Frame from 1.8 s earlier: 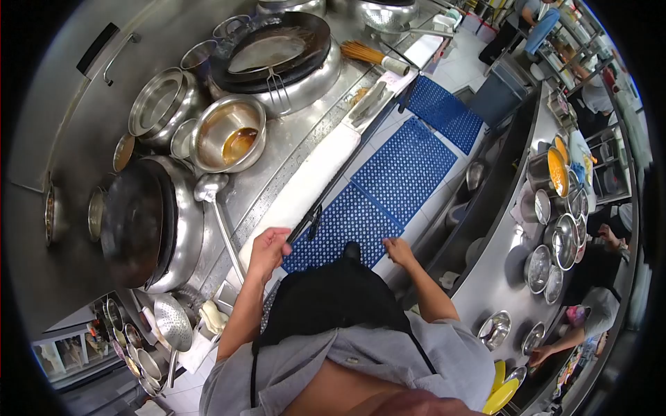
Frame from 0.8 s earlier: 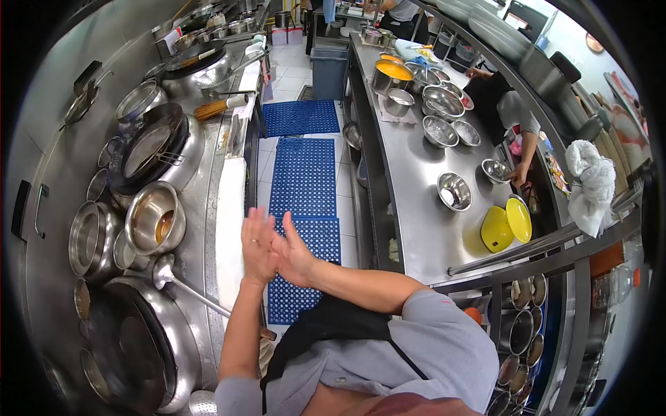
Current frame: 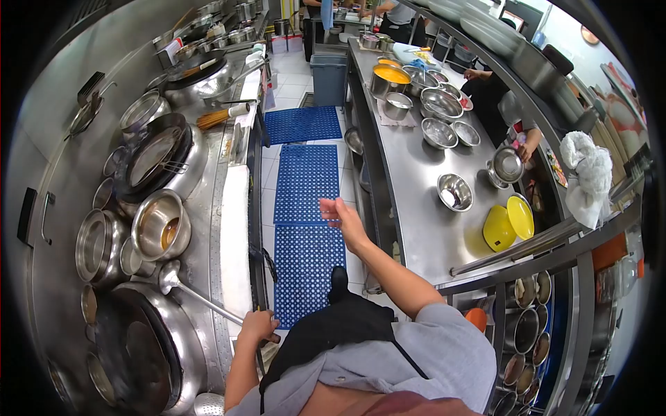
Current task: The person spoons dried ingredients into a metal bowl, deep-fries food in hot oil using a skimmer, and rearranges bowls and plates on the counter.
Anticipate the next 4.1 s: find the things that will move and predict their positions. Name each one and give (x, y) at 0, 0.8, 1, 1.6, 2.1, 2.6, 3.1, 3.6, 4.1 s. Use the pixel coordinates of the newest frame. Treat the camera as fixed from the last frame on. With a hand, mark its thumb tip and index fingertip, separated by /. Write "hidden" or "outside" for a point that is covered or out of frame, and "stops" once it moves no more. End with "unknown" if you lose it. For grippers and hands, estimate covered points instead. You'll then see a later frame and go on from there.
small steel bowl with dried chilies: (454, 192) (454, 192) (454, 192) (454, 192) (454, 192) (429, 172) (259, 297) outside outside
left hand: (278, 321)/(271, 317) (295, 259)/(301, 250) (302, 236)/(311, 224) (346, 214)/(353, 206) (340, 224)/(344, 215) (306, 264)/(304, 248) (249, 344)/(237, 335) outside outside
right hand: (339, 198)/(321, 202) (387, 187)/(371, 196) (387, 187)/(379, 193) (393, 189)/(391, 190) (453, 196)/(438, 201) (432, 192)/(428, 195) (284, 288)/(294, 293) (214, 407)/(238, 409) outside

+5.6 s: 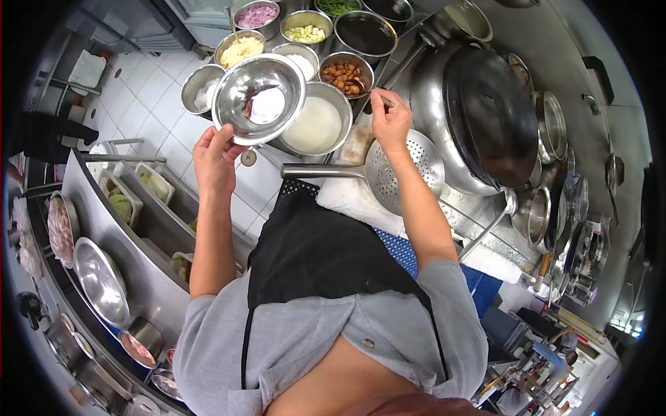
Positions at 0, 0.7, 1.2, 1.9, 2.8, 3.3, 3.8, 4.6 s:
small steel bowl with dried chilies: (259, 98) (263, 79) (327, 77) (416, 148) (471, 365) (446, 390) (453, 394) hidden
small metal spoon: (365, 92) (386, 86) (392, 67) hidden hidden hidden hidden hidden
left hand: (225, 125)/(230, 129) (241, 103)/(241, 115) (301, 91)/(297, 99) (350, 132)/(337, 141) (468, 332)/(462, 331) (490, 327)/(486, 327) (504, 323)/(501, 323) (520, 307)/(519, 305)
right hand: (374, 96)/(374, 94) (411, 90)/(404, 90) (413, 81)/(412, 71) (446, 158)/(433, 155) (456, 367)/(451, 368) (433, 389)/(431, 385) (473, 355)/(471, 346) (538, 299)/(536, 296)

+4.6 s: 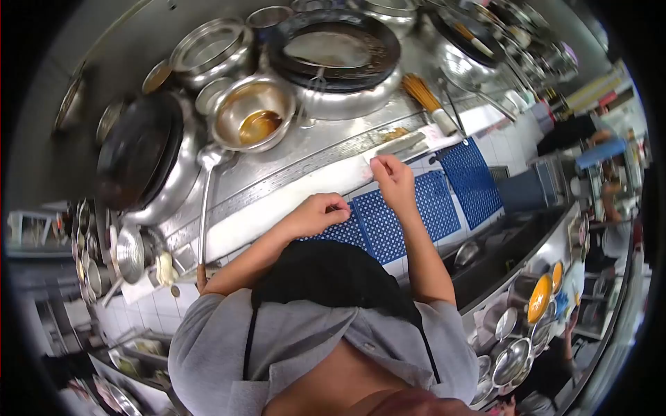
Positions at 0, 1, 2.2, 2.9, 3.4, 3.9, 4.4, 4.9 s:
wire mesh skimmer: (326, 51) (322, 56) (344, 43) (294, 45) (265, 26) (253, 14) (298, 15) outside
left hand: (346, 216)/(348, 214) (271, 224)/(273, 223) (180, 257)/(184, 255) (180, 257)/(183, 255) (179, 261)/(183, 257) (173, 264)/(176, 260) (181, 252)/(184, 250) (209, 219)/(211, 215)
right hand: (373, 163)/(373, 163) (372, 99)/(371, 92) (327, 100)/(331, 88) (325, 104)/(323, 97) (304, 89)/(303, 77) (291, 73)/(287, 60) (335, 86)/(341, 69) (294, 8)/(293, 1)

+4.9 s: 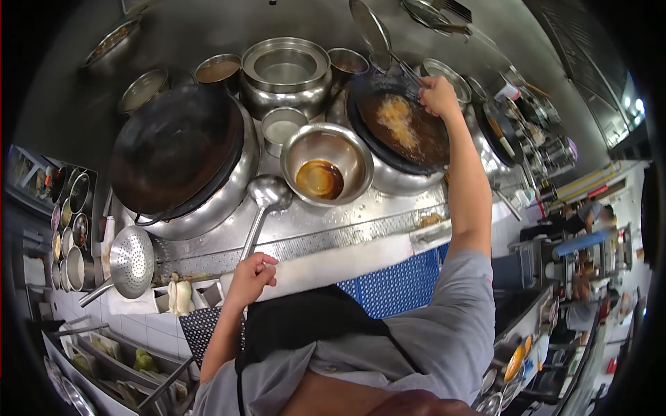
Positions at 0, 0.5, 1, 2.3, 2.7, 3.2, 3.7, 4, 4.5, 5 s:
wire mesh skimmer: (373, 33) (360, 18) (392, 97) (420, 127) (415, 113) (417, 93) (449, 134) (426, 123) (407, 99) (415, 95)
left hand: (273, 270)/(275, 265) (279, 271)/(279, 264) (274, 284)/(274, 278) (237, 300)/(238, 293) (244, 299)/(245, 293) (246, 300)/(248, 293) (248, 296)/(249, 289) (244, 293)/(245, 286) (252, 292)/(253, 285) (257, 291)/(261, 282)
right hand: (424, 92)/(419, 81) (397, 63)/(396, 53) (423, 183)/(425, 168) (404, 174)/(406, 167) (414, 193)/(415, 182) (419, 183)/(426, 166) (407, 183)/(414, 174) (402, 168)/(408, 162) (418, 181)/(420, 169) (432, 182)/(432, 171)

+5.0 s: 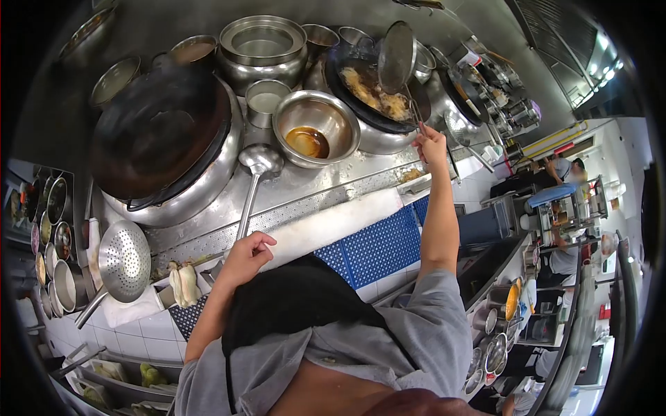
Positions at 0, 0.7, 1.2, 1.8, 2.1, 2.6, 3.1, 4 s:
wire mesh skimmer: (396, 59) (318, 2) (362, 9) (419, 69) (403, 73) (393, 61) (418, 73) (393, 87)
left hand: (271, 256)/(273, 246) (261, 243)/(261, 235) (254, 249)/(260, 236) (260, 258)/(272, 245) (261, 262)/(268, 250) (264, 259)/(266, 250) (262, 264)/(264, 255) (262, 265)/(263, 257)
right hand: (417, 134)/(415, 125) (363, 37)/(362, 31) (387, 85)/(386, 70) (422, 156)/(424, 142) (400, 137)/(398, 127) (409, 133)/(407, 120) (424, 148)/(421, 138) (401, 145)/(398, 140)

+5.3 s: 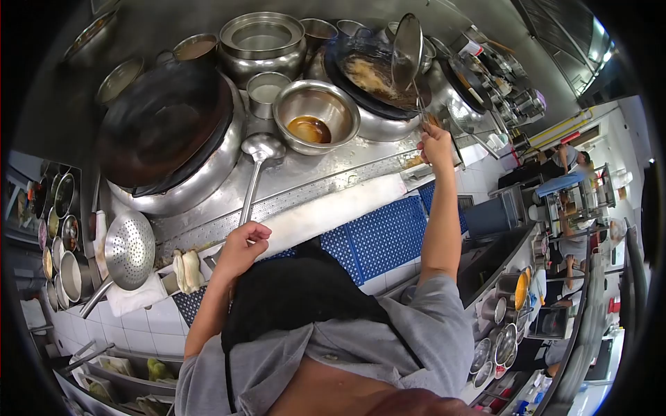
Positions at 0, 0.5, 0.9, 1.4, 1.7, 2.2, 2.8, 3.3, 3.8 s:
wire mesh skimmer: (407, 53) (389, 39) (408, 50) (396, 40) (376, 57) (438, 76) (391, 74) (382, 57) (372, 44)
right hand: (423, 132)/(420, 124) (400, 104)/(397, 97) (429, 130)/(424, 123) (402, 105)/(399, 101) (408, 123)/(404, 121) (420, 133)/(417, 130) (393, 117)/(391, 113) (406, 122)/(402, 123) (398, 107)/(392, 106)

